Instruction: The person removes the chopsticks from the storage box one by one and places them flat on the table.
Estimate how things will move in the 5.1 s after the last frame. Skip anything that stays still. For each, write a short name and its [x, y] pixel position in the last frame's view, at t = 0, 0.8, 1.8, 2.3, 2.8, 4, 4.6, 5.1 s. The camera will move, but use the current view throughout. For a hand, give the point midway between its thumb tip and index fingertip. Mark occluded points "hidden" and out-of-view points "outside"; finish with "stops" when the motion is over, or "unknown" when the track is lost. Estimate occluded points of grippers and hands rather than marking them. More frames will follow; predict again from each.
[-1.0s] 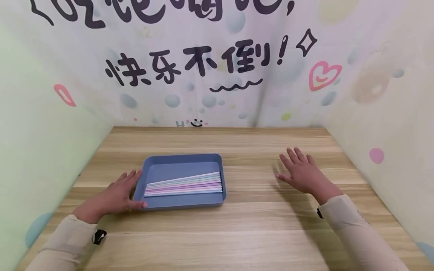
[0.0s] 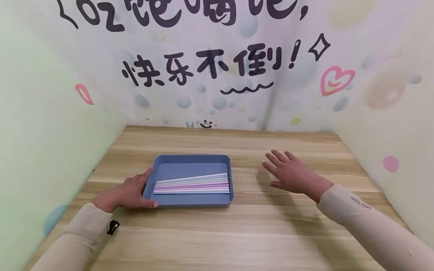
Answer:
right hand: [265, 175] [231, 174] [196, 176] [191, 176] stops

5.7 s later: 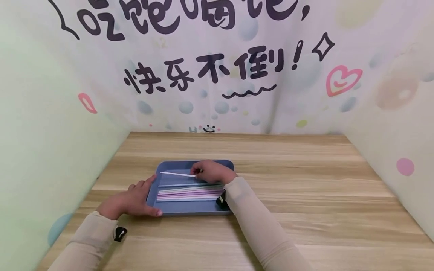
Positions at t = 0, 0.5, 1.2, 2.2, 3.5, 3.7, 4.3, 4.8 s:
white chopstick: [195, 176] [192, 174] [197, 166] [244, 170] [268, 171] stops
right hand: [193, 176] [191, 174] [197, 167] [243, 169] [267, 170] [266, 170] stops

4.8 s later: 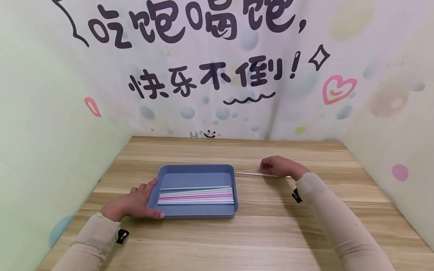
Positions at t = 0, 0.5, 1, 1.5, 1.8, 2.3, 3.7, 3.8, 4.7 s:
right hand: [264, 170] [251, 168] [228, 168] [204, 172] [194, 176] [188, 185] [191, 188] stops

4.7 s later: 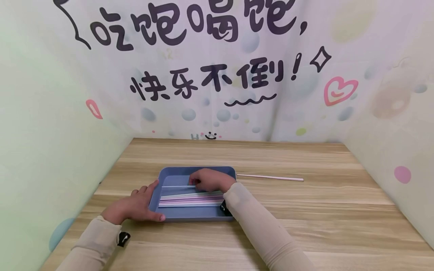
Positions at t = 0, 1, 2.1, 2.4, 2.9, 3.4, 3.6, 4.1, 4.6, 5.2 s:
light blue chopstick: [197, 186] [198, 179] [230, 175] [246, 175] [264, 178] [269, 179] stops
right hand: [193, 187] [197, 178] [229, 176] [244, 176] [262, 178] [266, 180] stops

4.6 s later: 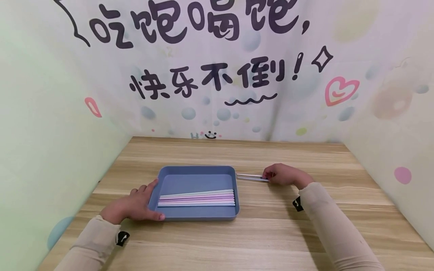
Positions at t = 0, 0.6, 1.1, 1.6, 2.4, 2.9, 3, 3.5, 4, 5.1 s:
right hand: [267, 181] [266, 182] [266, 181] [256, 176] [222, 173] [206, 178] [203, 180] [195, 191] stops

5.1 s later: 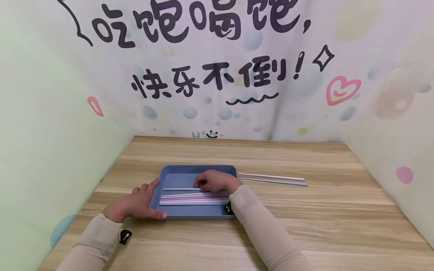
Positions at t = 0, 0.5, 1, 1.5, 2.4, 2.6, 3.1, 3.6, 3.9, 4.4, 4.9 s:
pale green chopstick: [199, 189] [199, 189] [199, 185] [199, 183] [205, 174] [212, 174] [234, 176] [257, 179] [265, 180] [274, 184] [275, 187]
right hand: [198, 189] [198, 189] [197, 186] [198, 182] [206, 175] [212, 174] [234, 176] [257, 180] [267, 181] [273, 183] [273, 185]

